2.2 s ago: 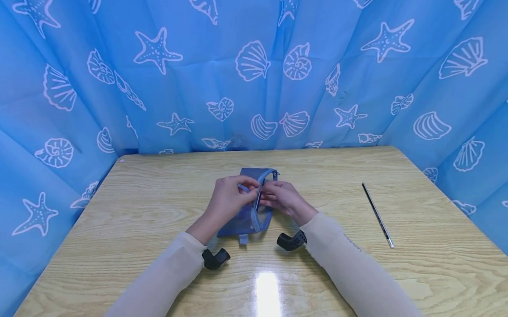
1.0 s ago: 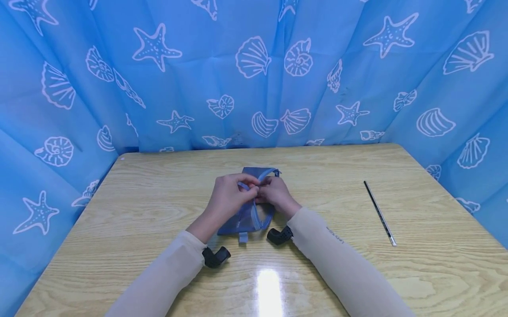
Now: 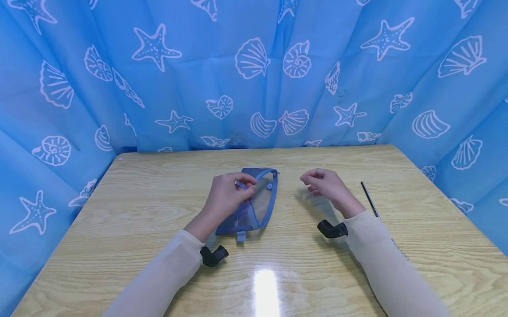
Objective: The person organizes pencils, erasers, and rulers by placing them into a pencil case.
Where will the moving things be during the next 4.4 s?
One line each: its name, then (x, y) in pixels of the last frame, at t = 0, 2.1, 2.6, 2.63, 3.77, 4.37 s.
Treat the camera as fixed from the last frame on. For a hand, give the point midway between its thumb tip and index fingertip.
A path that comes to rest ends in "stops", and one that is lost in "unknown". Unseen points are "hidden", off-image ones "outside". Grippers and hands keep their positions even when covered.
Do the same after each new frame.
black pencil with silver end: (375, 212) (374, 209) (374, 209) (374, 209) (365, 197) (350, 193)
right hand: (307, 178) (374, 203) (375, 203) (375, 203) (367, 186) (354, 182)

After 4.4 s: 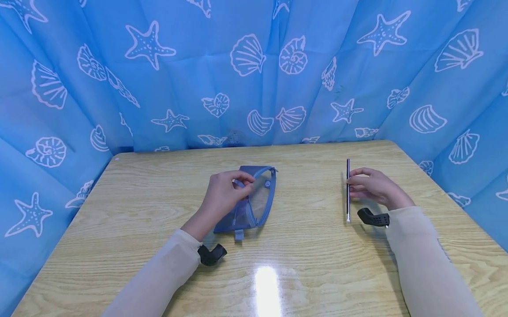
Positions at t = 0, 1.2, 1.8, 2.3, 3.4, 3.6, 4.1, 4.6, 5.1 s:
black pencil with silver end: (348, 190) (335, 193) (331, 194) (326, 195) (312, 199) (308, 200) (298, 201) (291, 203) (286, 205)
right hand: (351, 178) (339, 182) (334, 182) (329, 184) (314, 187) (310, 188) (301, 189) (294, 192) (287, 192)

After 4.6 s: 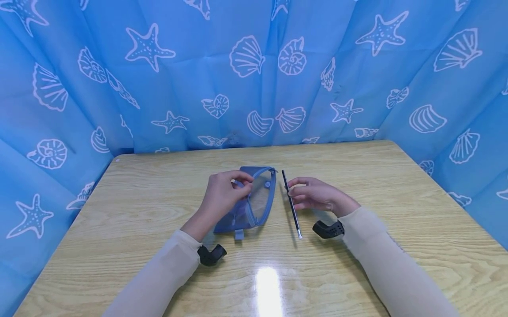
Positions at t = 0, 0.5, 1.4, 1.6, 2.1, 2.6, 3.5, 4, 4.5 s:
black pencil with silver end: (291, 203) (286, 205) (271, 202) (268, 201) (262, 199) (258, 198) hidden hidden hidden
right hand: (294, 192) (287, 192) (274, 188) (271, 187) (267, 186) (265, 185) (258, 184) (257, 184) unknown

